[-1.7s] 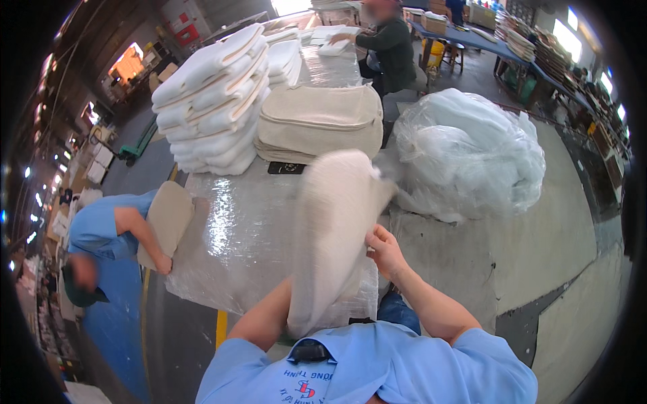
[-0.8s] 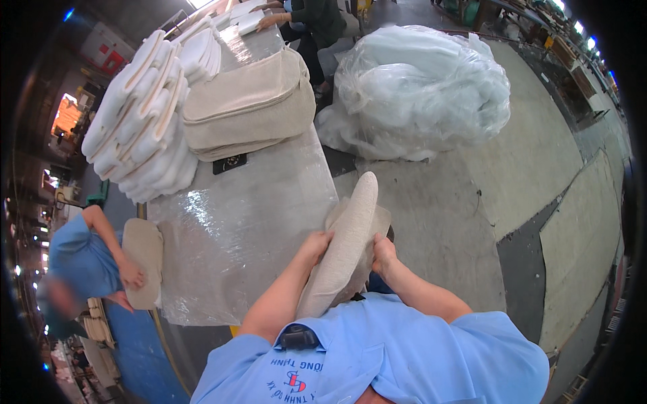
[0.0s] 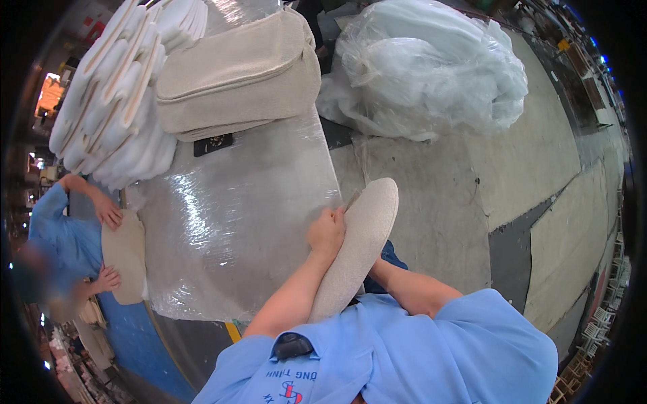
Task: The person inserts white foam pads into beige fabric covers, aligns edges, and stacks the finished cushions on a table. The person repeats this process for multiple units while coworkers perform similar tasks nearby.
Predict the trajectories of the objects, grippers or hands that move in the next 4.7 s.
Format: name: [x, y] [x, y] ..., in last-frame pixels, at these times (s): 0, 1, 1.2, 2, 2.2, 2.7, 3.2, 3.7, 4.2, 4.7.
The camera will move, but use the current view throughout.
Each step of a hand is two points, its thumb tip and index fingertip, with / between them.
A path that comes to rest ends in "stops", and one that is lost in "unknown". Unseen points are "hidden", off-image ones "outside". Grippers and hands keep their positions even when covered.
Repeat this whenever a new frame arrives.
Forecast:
beige cushion cover with white foam pad inside: [359, 245] [353, 251] [345, 251] [354, 243] [353, 242] [347, 231] [360, 222] [357, 223] [345, 239] [332, 294]
left hand: [338, 207]/[333, 219] [350, 202]/[342, 209] [335, 230]/[328, 238] [331, 222]/[326, 233] [327, 226]/[321, 236] [328, 245]/[328, 255] [329, 238]/[329, 249] [328, 235]/[324, 245] [306, 242]/[302, 238] [292, 331]/[280, 321]
right hand: [356, 231]/[349, 233] [363, 218]/[356, 220] [370, 208]/[360, 214] [359, 224]/[352, 223] [363, 226]/[357, 225] [365, 199]/[366, 202] [368, 217]/[363, 220] [366, 216]/[359, 219] [365, 137]/[359, 136] [386, 256]/[390, 226]

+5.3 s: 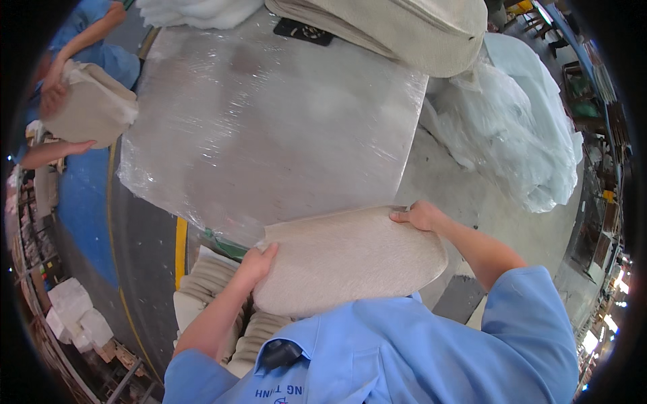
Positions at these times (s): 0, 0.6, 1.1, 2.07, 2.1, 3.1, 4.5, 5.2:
beige cushion cover with white foam pad inside: [349, 261] [343, 250] [347, 259] [348, 260] [347, 260] [329, 182] [328, 174] [338, 173]
small white padding scrap: hidden hidden hidden hidden hidden hidden [360, 48] [300, 68]
left hand: [278, 244]/[262, 250] [274, 263]/[281, 272] [275, 237]/[272, 255] [273, 271]/[268, 271] [277, 270]/[271, 272] [187, 112]/[222, 98] [260, 68]/[286, 57] [269, 64]/[301, 57]
right hand: [389, 217]/[411, 220] [426, 224]/[432, 227] [405, 212]/[412, 224] [412, 240]/[414, 231] [409, 243]/[414, 230] [394, 257]/[416, 210] [346, 44]/[336, 30] [297, 54]/[293, 45]

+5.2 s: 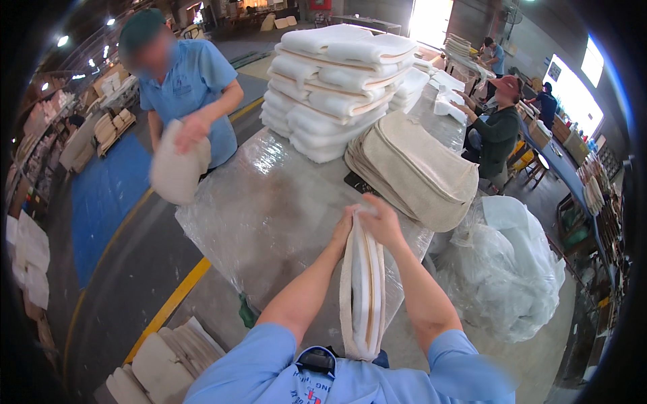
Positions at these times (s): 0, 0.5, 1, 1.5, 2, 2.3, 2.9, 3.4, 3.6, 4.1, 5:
beige cushion cover with white foam pad inside: [363, 285] [369, 297] [367, 286] [360, 284] [361, 282] [357, 283] [358, 280] [365, 272] [370, 268] [376, 275] [384, 258]
small white padding scrap: [366, 210] [362, 215] [301, 247] hidden hidden hidden hidden hidden hidden hidden hidden
left hand: [347, 201]/[362, 204] [363, 222]/[352, 199] [295, 251]/[296, 245] [254, 317]/[255, 317] [264, 290]/[266, 289] [341, 224]/[346, 228] [339, 216]/[340, 219] [343, 214]/[347, 217] [334, 241]/[344, 243] [361, 233]/[371, 242] [373, 203]/[384, 222]
right hand: [368, 202]/[366, 196] [371, 201]/[354, 204] [366, 212]/[366, 197] [363, 210]/[362, 200] [364, 196]/[357, 197] [341, 208]/[342, 209] [355, 212]/[354, 213] [365, 215]/[361, 210] [376, 221]/[373, 222] [387, 232]/[384, 231] [387, 237]/[384, 235]

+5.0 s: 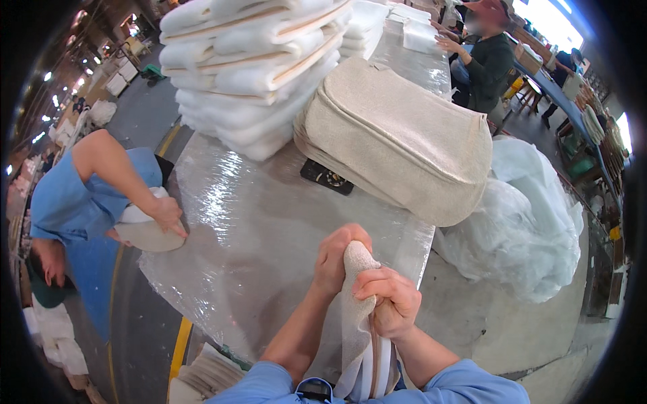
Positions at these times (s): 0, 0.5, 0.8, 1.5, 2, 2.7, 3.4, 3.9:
beige cushion cover with white foam pad inside: [366, 325] [371, 329] [360, 316] [368, 312] [367, 321] [379, 321] [376, 310] [384, 316]
left hand: [338, 231]/[363, 252] [355, 235]/[376, 234] [356, 270]/[331, 227] [346, 248]/[347, 233] [351, 273]/[358, 260] [330, 264]/[345, 262] [348, 229]/[365, 243] [373, 219]/[394, 238]
right hand: [366, 294]/[360, 297] [360, 257]/[356, 254] [358, 242]/[354, 224] [360, 237]/[358, 238] [366, 259]/[368, 260] [381, 272]/[377, 272] [387, 288]/[381, 289] [385, 274]/[380, 271]

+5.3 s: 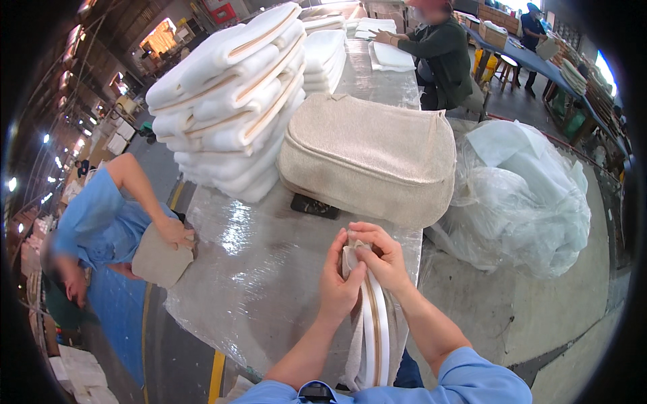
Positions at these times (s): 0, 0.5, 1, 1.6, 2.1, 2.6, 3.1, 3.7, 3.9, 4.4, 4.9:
beige cushion cover with white foam pad inside: [370, 315] [370, 320] [329, 329] [345, 334] [368, 342] [384, 347] [386, 342] [356, 340] [342, 338] [352, 329] [356, 334]
left hand: [361, 261]/[347, 233] [351, 265]/[354, 256] [260, 248]/[289, 255] [282, 391]/[296, 384] [365, 327]/[365, 303] [406, 302]/[406, 277] [411, 297]/[414, 273] [387, 290]/[392, 292] [365, 289]/[372, 291] [353, 263]/[360, 261] [351, 237]/[365, 240]
right hand: [360, 250]/[354, 236] [357, 257]/[359, 257] [387, 292]/[376, 280] [417, 270]/[404, 264] [420, 279]/[411, 263] [428, 252]/[407, 269] [425, 243]/[405, 264] [384, 258]/[359, 255] [351, 286]/[344, 273] [349, 362]/[345, 350] [354, 287]/[360, 263]

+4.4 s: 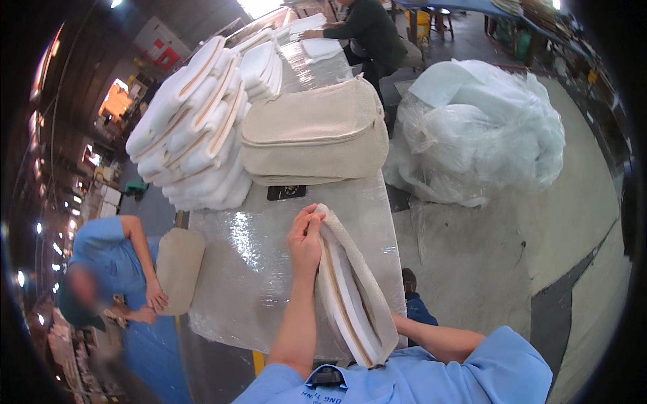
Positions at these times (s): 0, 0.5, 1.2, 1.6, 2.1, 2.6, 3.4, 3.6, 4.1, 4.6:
beige cushion cover with white foam pad inside: [352, 288] [350, 286] [350, 284] [348, 284] [350, 281] [354, 276] [361, 278] [361, 274] [348, 277] [344, 279]
small white padding scrap: hidden hidden [303, 291] [285, 214] [307, 154] [296, 206] hidden hidden hidden hidden
left hand: [316, 216]/[322, 214] [313, 201]/[327, 200] [317, 205]/[329, 201] [313, 209]/[323, 201] [314, 209]/[323, 201] [301, 205]/[286, 193] [307, 354]/[307, 352] [309, 347]/[311, 346] [286, 367]/[285, 366] [308, 222]/[303, 202]
right hand: [357, 318]/[352, 310] [323, 236]/[321, 214] [319, 283]/[311, 283] [302, 219]/[290, 211] [304, 150]/[305, 150] [290, 199]/[284, 181] [290, 193]/[289, 183] [291, 185]/[290, 181] [322, 213]/[313, 192] [314, 215]/[316, 215]

